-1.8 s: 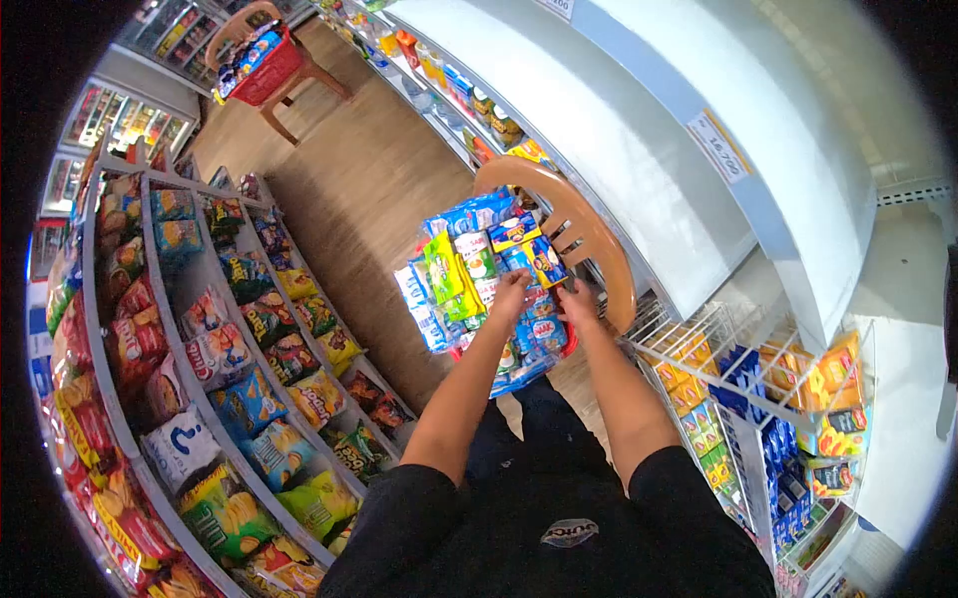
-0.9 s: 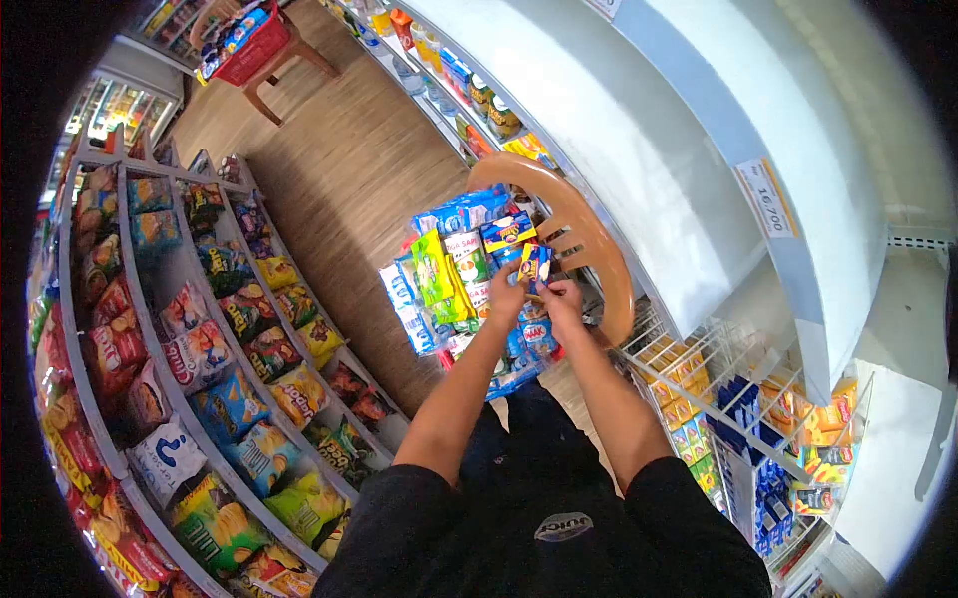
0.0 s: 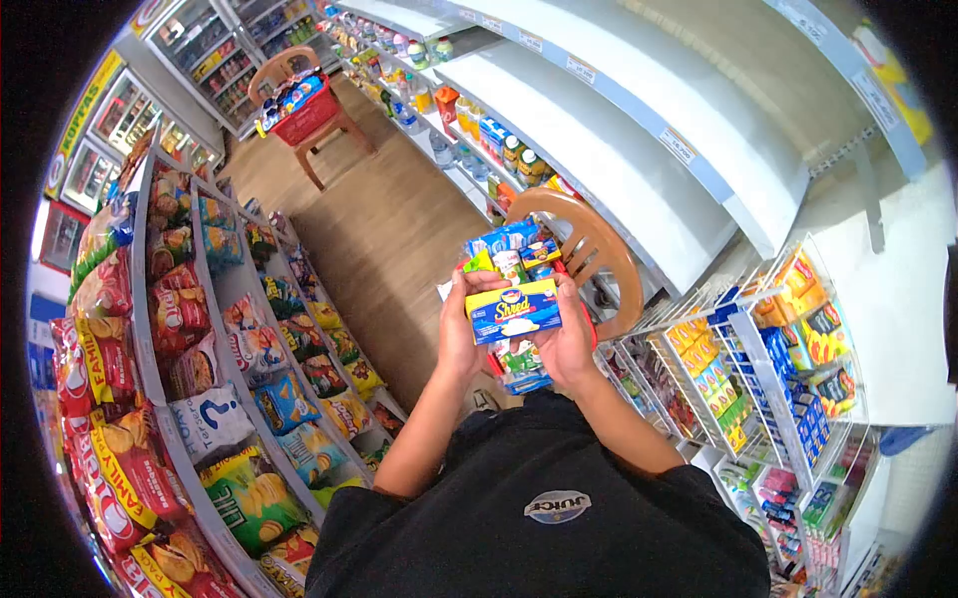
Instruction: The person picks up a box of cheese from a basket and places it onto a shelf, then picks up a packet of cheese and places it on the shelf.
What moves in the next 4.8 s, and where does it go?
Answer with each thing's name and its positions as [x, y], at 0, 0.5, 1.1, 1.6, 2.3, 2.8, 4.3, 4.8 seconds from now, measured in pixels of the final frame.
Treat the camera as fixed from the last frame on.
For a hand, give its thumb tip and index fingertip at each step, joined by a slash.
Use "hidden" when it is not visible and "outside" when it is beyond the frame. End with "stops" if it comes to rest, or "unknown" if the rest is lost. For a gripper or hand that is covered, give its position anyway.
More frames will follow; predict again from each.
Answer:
blue and yellow Shred cheese box: [513, 312] [568, 360] [733, 480] [761, 520] [748, 501] [747, 482] [756, 440] hidden
left hand: [454, 269]/[492, 273] [520, 297]/[559, 309] [735, 427]/[743, 440] [771, 474]/[774, 489] [744, 496]/[756, 478] [738, 481]/[753, 468] [744, 431]/[757, 420] [752, 419]/[757, 408]
right hand: [571, 281]/[546, 276] [638, 361]/[613, 340] [765, 501]/[763, 479] [781, 537]/[781, 518] [764, 512]/[765, 493] [752, 496]/[773, 487] [758, 464]/[770, 446] [757, 449]/[756, 442]

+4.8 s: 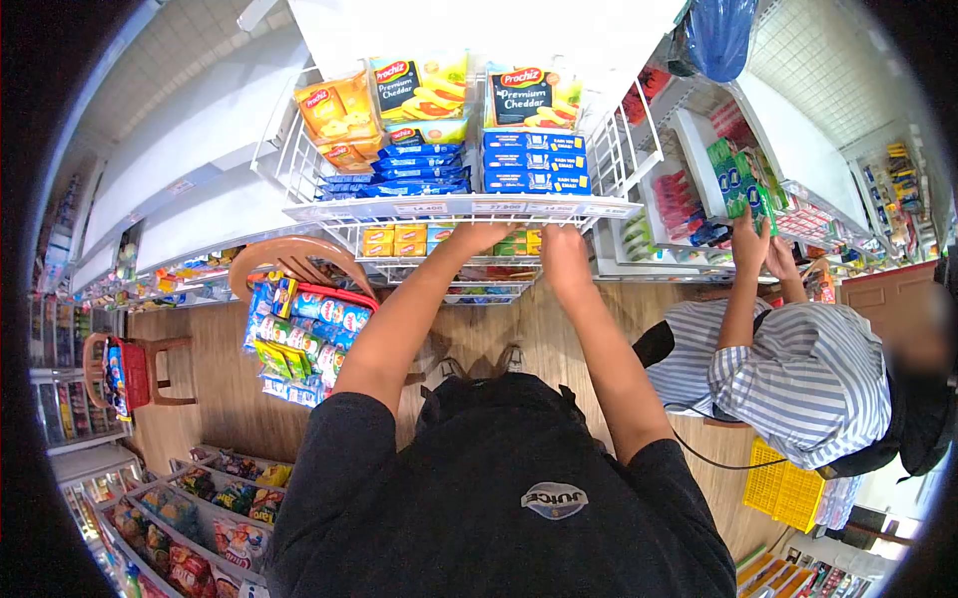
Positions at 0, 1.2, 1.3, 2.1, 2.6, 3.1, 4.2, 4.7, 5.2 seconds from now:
left hand: [517, 217]/[516, 201] [529, 215]/[531, 202] [532, 214]/[534, 200] [535, 221]/[541, 204] [532, 219]/[537, 205] [540, 213]/[541, 204] unknown
right hand: [552, 235]/[546, 229] [549, 248]/[548, 219] [548, 249]/[548, 219] [538, 252]/[548, 224] [526, 261]/[543, 231] [541, 281]/[542, 251] [540, 280]/[541, 244] [536, 315]/[528, 286] [443, 364]/[433, 365]

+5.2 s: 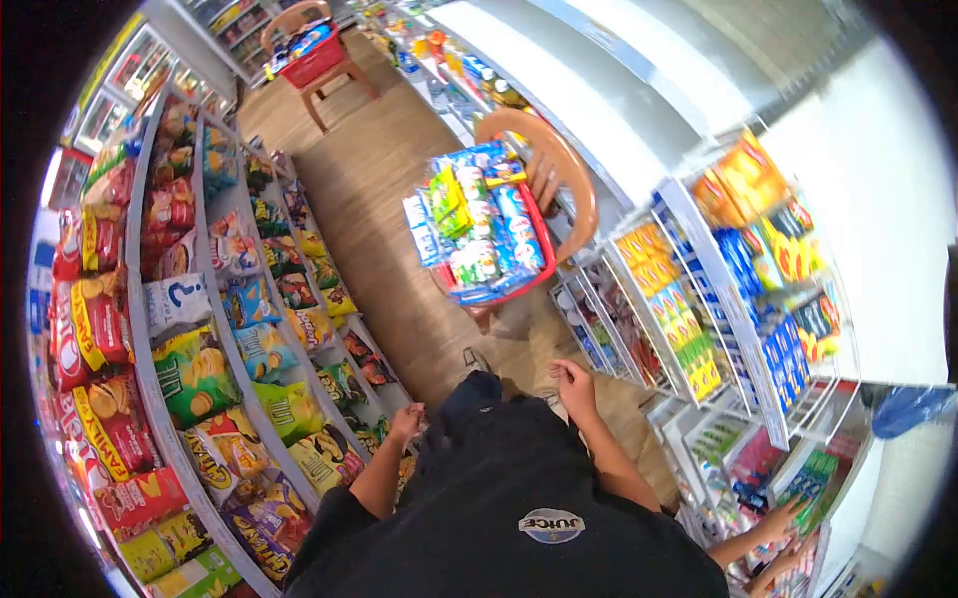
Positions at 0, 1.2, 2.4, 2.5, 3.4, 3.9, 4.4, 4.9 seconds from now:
blue and yellow Shred cheese box: [506, 170] [512, 169] [468, 181] [457, 184] [589, 282] [703, 465] [707, 500] [693, 458]
left hand: [421, 401]/[425, 402] [497, 173]/[494, 157] [450, 177]/[464, 180] [437, 179]/[454, 180] [557, 263]/[573, 250] [700, 412]/[701, 423] [712, 467]/[711, 465] [675, 463]/[703, 428]
right hand: [560, 367]/[553, 358] [512, 174]/[512, 181] [485, 162]/[482, 164] [474, 165]/[471, 166] [590, 323]/[619, 284] [696, 498]/[724, 465] [704, 516]/[718, 488] [684, 473]/[706, 458]

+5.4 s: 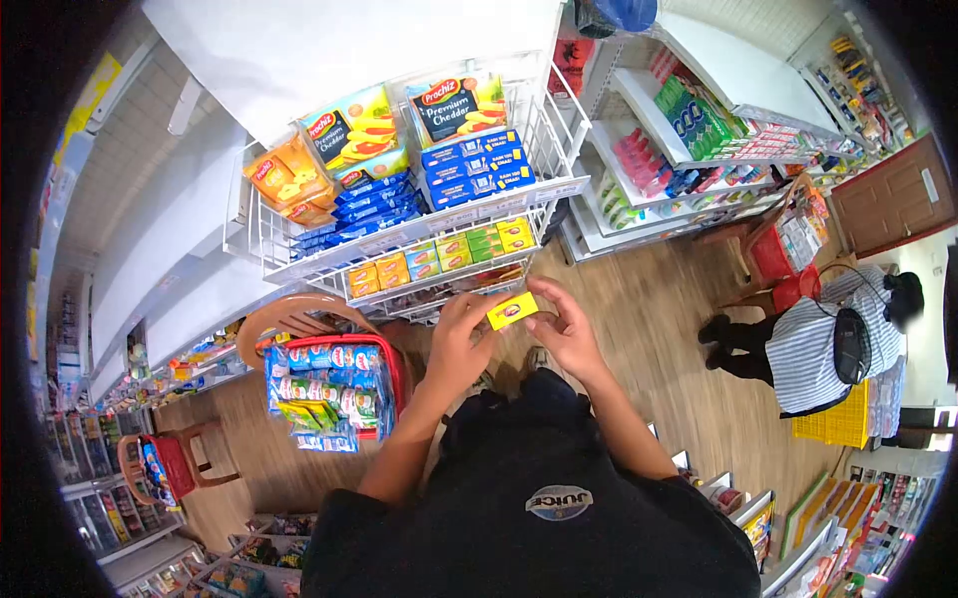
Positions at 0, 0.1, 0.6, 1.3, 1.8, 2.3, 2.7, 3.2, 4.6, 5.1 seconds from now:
blue and yellow Shred cheese box: [512, 311] [513, 304] [517, 247] [503, 226] [510, 228] [509, 229] [511, 230] hidden hidden hidden
left hand: [498, 325]/[505, 292] [495, 317]/[509, 284] [505, 254]/[512, 228] [489, 232]/[482, 210] [482, 218]/[476, 199] [493, 212]/[486, 194] [502, 210]/[494, 194] [500, 207]/[493, 194] [506, 226]/[496, 220] [501, 258]/[495, 241]
right hand: [528, 321]/[532, 282] [528, 312]/[532, 271] [536, 248]/[529, 228] [518, 228]/[517, 214] [515, 231]/[519, 213] [506, 233]/[513, 209] [515, 232]/[519, 207] [516, 243]/[513, 216] [511, 274]/[514, 244] [516, 288]/[514, 246]

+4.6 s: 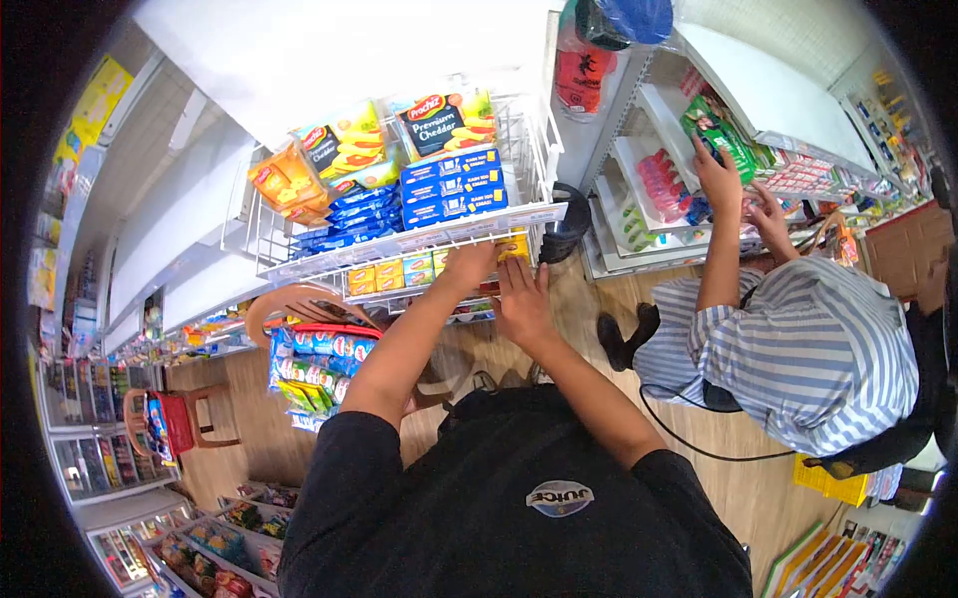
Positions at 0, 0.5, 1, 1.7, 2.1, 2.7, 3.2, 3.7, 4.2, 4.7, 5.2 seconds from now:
left hand: [503, 242]/[496, 234] [490, 275]/[486, 256] [445, 264]/[439, 248] [474, 261]/[473, 243] [414, 263]/[404, 254] [404, 271]/[394, 257] [396, 298]/[389, 278] [478, 252]/[466, 242] [488, 252]/[471, 243] [471, 257]/[463, 247] [500, 243]/[496, 239]
right hand: [498, 292]/[505, 262] [504, 306]/[505, 263] [493, 294]/[494, 261] [501, 295]/[504, 259] [472, 287]/[470, 258] [416, 257]/[424, 235] [447, 300]/[440, 274] [495, 292]/[495, 258] [511, 300]/[506, 262] [509, 299]/[502, 260] [521, 297]/[515, 260]

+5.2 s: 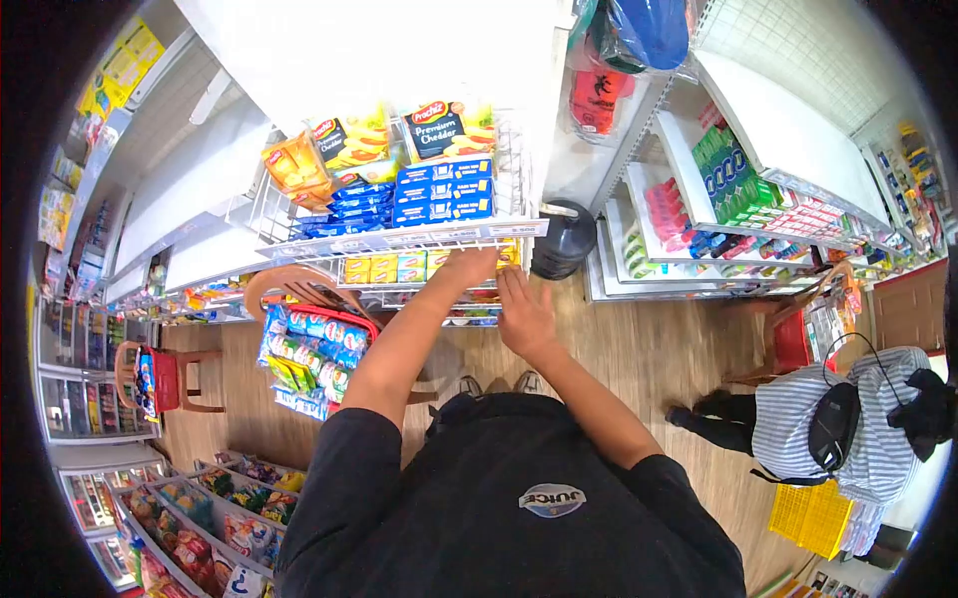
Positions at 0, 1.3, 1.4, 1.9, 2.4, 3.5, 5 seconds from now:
left hand: [494, 252]/[491, 248] [382, 255]/[382, 257] [384, 262]/[384, 262] [401, 277]/[394, 251] [381, 283]/[372, 259] [422, 480]/[424, 479] [285, 380]/[295, 379]
right hand: [506, 307]/[504, 270] [435, 288]/[435, 259] [430, 271]/[434, 248] [412, 253]/[426, 230] [413, 265]/[428, 253] [489, 381]/[492, 383] [259, 364]/[260, 353]

